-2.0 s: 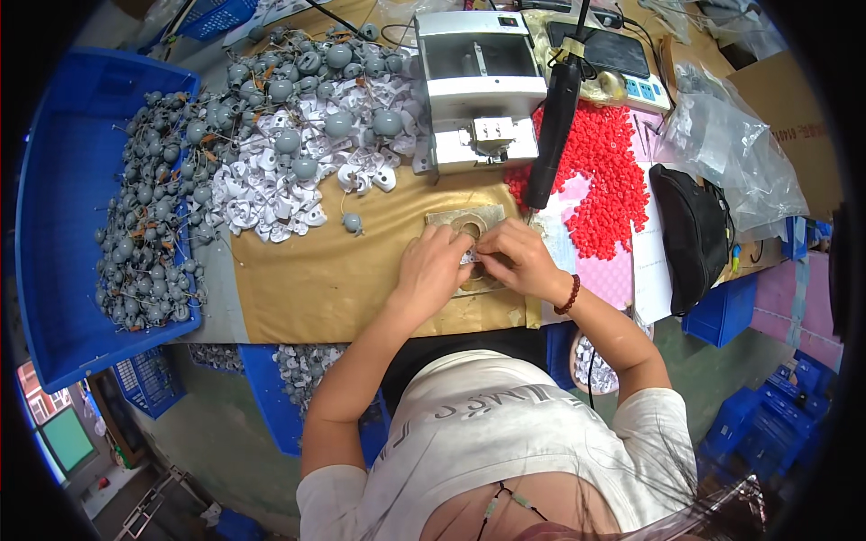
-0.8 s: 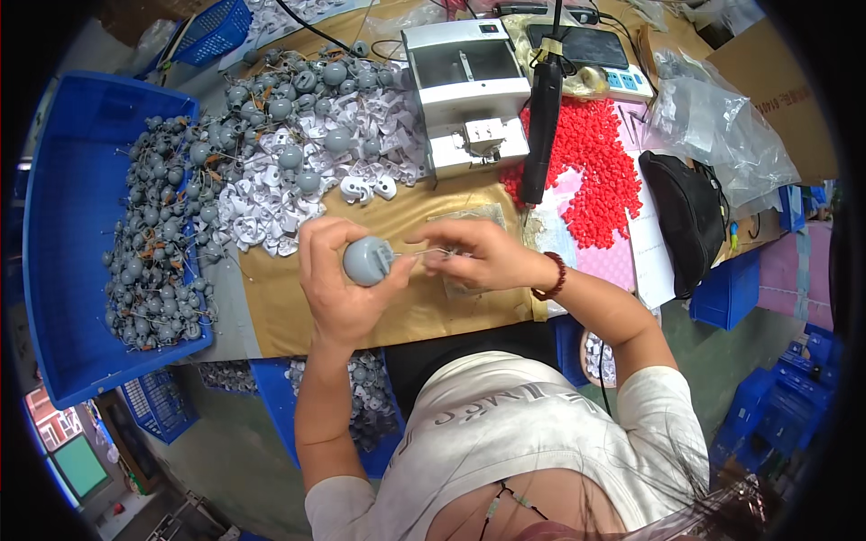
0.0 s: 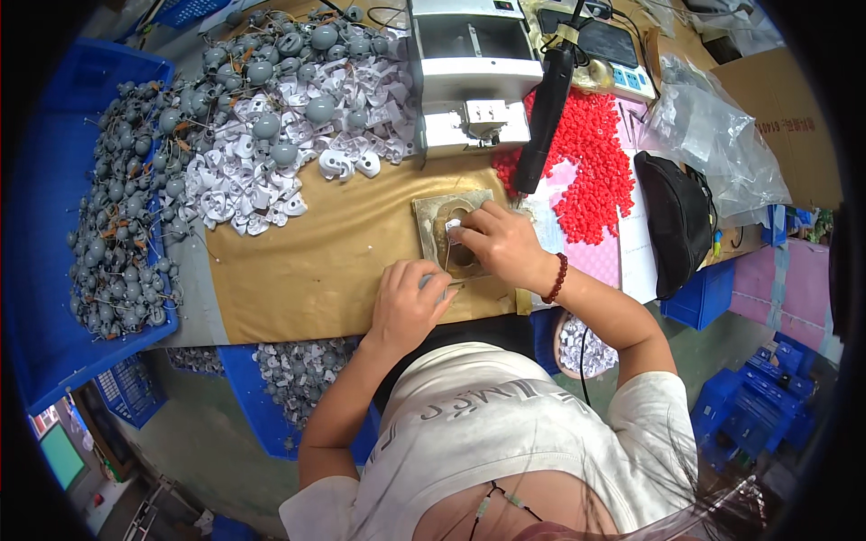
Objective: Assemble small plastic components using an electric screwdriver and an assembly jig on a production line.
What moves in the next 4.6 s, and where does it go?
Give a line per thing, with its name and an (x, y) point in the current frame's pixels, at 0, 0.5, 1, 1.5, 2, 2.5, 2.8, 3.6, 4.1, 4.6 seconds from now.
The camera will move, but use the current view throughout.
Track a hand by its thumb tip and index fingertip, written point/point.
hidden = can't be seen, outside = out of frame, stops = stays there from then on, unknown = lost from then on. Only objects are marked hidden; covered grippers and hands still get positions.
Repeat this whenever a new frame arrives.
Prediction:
black electric screwdriver: (544, 120) (544, 120) (544, 120) (544, 120) (544, 120) (584, 114) (614, 60) (557, 162) (567, 248) (565, 241)
grey ball part with cords: (429, 284) (423, 266) (518, 233) (471, 225) (462, 218) stops
left hand: (448, 296)/(444, 284) (449, 275)/(455, 239) (451, 263)/(459, 235) (448, 263)/(456, 239) (459, 242)/(458, 217) stops
right hand: (475, 246)/(457, 233) (481, 266)/(461, 242) (517, 236)/(513, 216) (475, 241)/(465, 211) (467, 232)/(465, 197) (546, 125)/(568, 110) (521, 71)/(568, 13) (469, 201)/(503, 121) (475, 248)/(504, 198) (475, 240)/(494, 199)

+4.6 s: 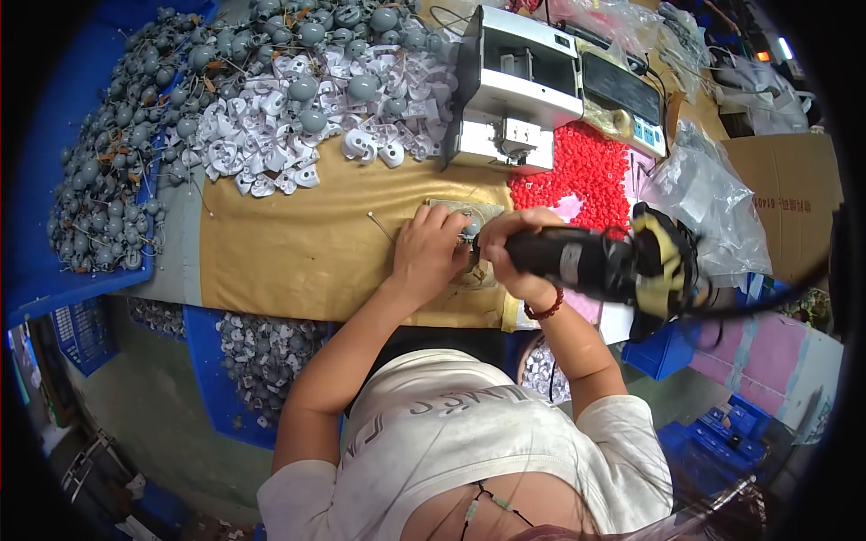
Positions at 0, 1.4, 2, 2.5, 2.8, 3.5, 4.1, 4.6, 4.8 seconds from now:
black electric screwdriver: (575, 264) (569, 152) stops
grey ball part with cords: (468, 230) (456, 252) hidden hidden hidden hidden hidden hidden hidden
grey ball part with cords: (363, 88) (363, 88) (363, 88) (363, 88) (363, 88) (363, 88) (363, 88) (353, 73) (331, 81)
white plastic shell: (360, 145) (360, 145) (360, 145) (353, 153) (349, 163) (352, 222) (460, 242) stops
small red plastic piece: hidden hidden hidden hidden hidden (521, 233) (471, 242) stops
left hand: (463, 251)/(466, 226) (440, 271)/(442, 247) (332, 229)/(331, 205) (344, 182)/(347, 153) (353, 177)/(354, 148) (351, 236)/(357, 220) (457, 255)/(461, 231) (356, 100)/(366, 67) (336, 105)/(329, 58)
right hand: (488, 248)/(521, 212) (492, 188)/(477, 186) (555, 210)/(555, 204) (559, 216)/(551, 207) (524, 227)/(518, 219) (516, 242)/(513, 236) (472, 252)/(478, 245) (471, 263)/(470, 242) (478, 245)/(484, 216)

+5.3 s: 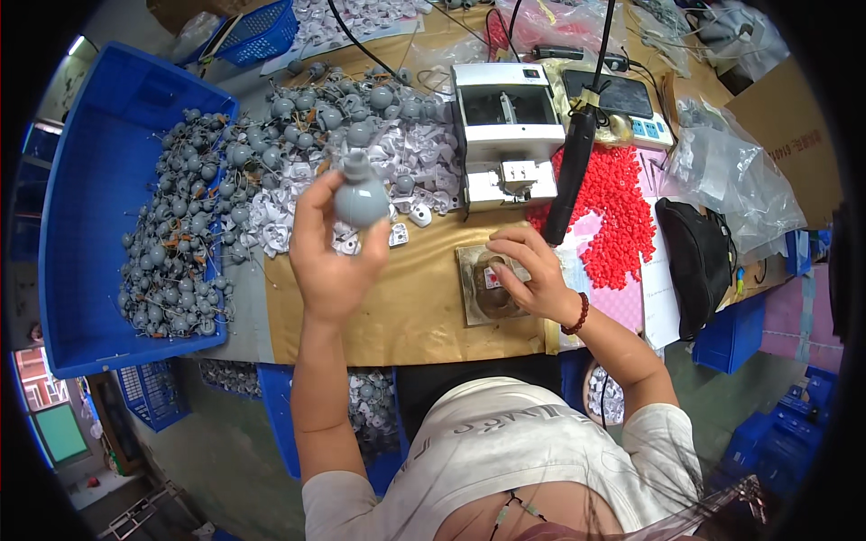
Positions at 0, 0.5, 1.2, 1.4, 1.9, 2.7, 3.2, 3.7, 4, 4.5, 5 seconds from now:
black electric screwdriver: (571, 174) (571, 174) (571, 174) (571, 174) (571, 174) (571, 174) (571, 174) (571, 174) (630, 173) (545, 105) (576, 215)
grey ball part with cords: (361, 200) (435, 298) (465, 317) (459, 314) (455, 292) (532, 259) (497, 264) stops
left hand: (386, 220)/(344, 165) (435, 325)/(449, 290) (486, 333)/(491, 327) (473, 331)/(481, 319) (484, 305)/(492, 277) (483, 305)/(490, 279) (483, 305)/(491, 280) (492, 287)/(495, 260) stops
right hand: (495, 270)/(490, 245) (499, 290)/(478, 273) (504, 296)/(490, 280) (510, 303)/(493, 281) (542, 281)/(530, 260) (526, 266)/(523, 248) (493, 277)/(508, 260) (562, 197)/(592, 173) (581, 182)/(613, 157) (502, 128)/(517, 84) (500, 252)/(530, 182)

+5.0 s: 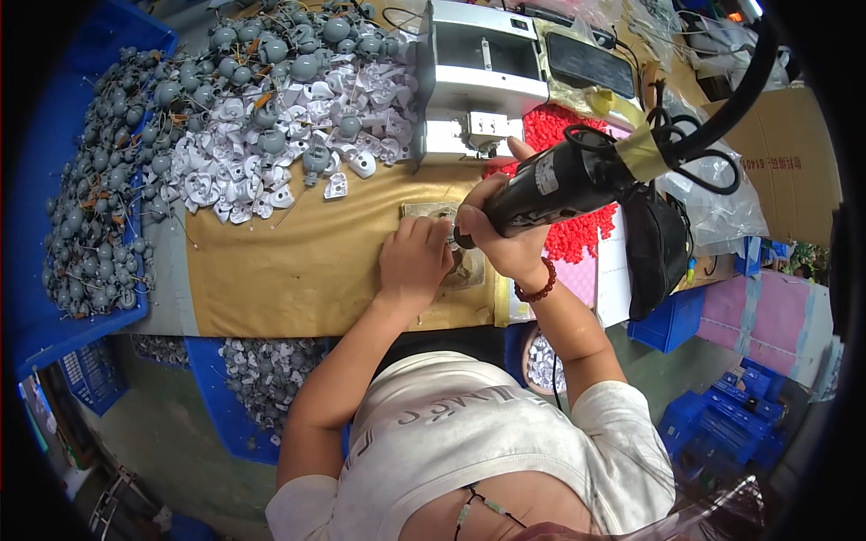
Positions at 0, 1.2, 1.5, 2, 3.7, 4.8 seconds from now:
black electric screwdriver: (562, 183) (577, 141) (541, 134) stops
white plastic shell: (361, 164) (361, 164) (361, 164) (361, 164) (398, 222) (445, 241)
small red plastic piece: hidden hidden hidden hidden (530, 210) (445, 242)
left hand: (443, 249)/(447, 225) (443, 249)/(440, 221) (442, 254)/(440, 229) (444, 250)/(447, 226) (395, 233)/(392, 216) (298, 127)/(311, 108)
right hand: (463, 214)/(509, 137) (539, 158)/(562, 142) (489, 211)/(493, 194) (477, 184)/(465, 193) (533, 209)/(536, 202) (455, 254)/(451, 233)

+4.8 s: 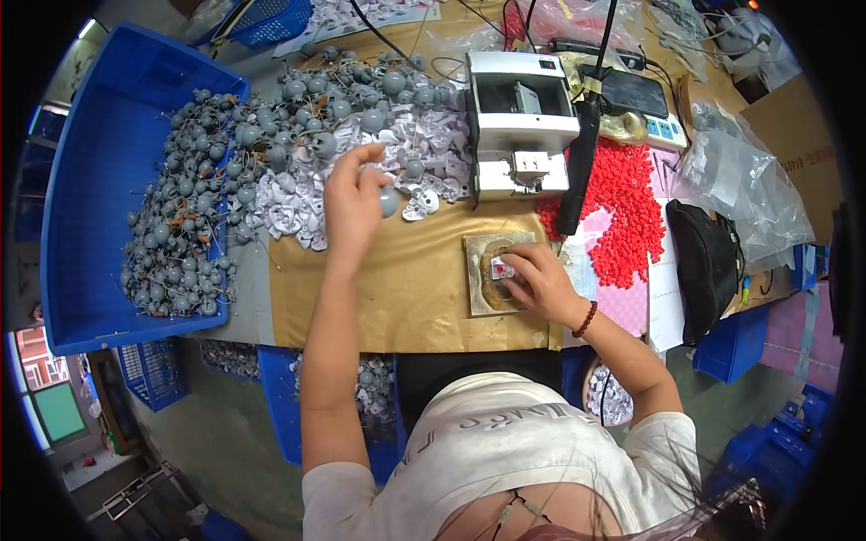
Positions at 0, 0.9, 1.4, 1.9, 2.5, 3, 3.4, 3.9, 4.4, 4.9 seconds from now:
black electric screwdriver: (579, 165) (579, 165) (579, 165) (579, 165) (579, 165) (579, 165) (579, 165) (662, 167) (564, 126) (589, 216)
grey ball part with cords: (386, 202) (479, 314) (471, 302) (549, 275) (523, 258) (504, 253) (502, 257) stops
left hand: (370, 170)/(381, 154) (492, 317)/(492, 302) (484, 310)/(490, 291) (487, 298)/(500, 269) (486, 295)/(499, 272) (491, 285)/(497, 265) (498, 278)/(501, 256) stops
right hand: (512, 280)/(507, 261) (515, 288)/(506, 274) (515, 298)/(509, 284) (553, 286)/(546, 265) (526, 269)/(520, 243) (509, 267)/(508, 232) (566, 194)/(591, 171) (569, 157)/(630, 104) (512, 163)/(529, 130) (510, 246)/(543, 178)

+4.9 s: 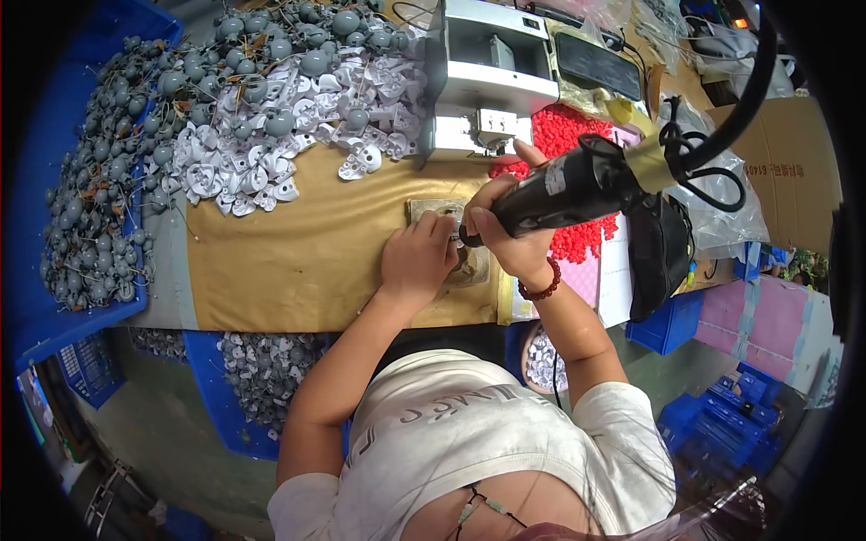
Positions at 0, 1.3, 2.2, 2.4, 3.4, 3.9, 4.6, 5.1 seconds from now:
black electric screwdriver: (568, 189) (554, 140) stops
grey ball part with cords: (452, 230) (458, 234) (457, 234) (377, 302) hidden hidden hidden hidden
grey ball part with cords: (314, 64) (314, 64) (314, 64) (314, 64) (314, 64) (314, 64) (331, 63) (399, 252)
white plastic shell: (352, 169) (352, 169) (352, 169) (352, 169) (364, 227) (448, 242) (455, 237) hidden
small red plastic piece: hidden hidden hidden hidden (497, 225) (452, 238) (455, 239) hidden
left hand: (451, 245)/(450, 228) (449, 252)/(451, 229) (446, 253)/(451, 231) (370, 325)/(376, 299) (350, 244)/(356, 232) (445, 251)/(444, 227) (364, 64)/(360, 69) (412, 273)/(390, 230)
right hand: (470, 215)/(518, 141) (486, 215)/(491, 199) (471, 176)/(459, 181) (503, 215)/(493, 216) (498, 232)/(490, 227) (455, 248)/(462, 240) (455, 225)/(455, 196) (415, 266)/(391, 243)

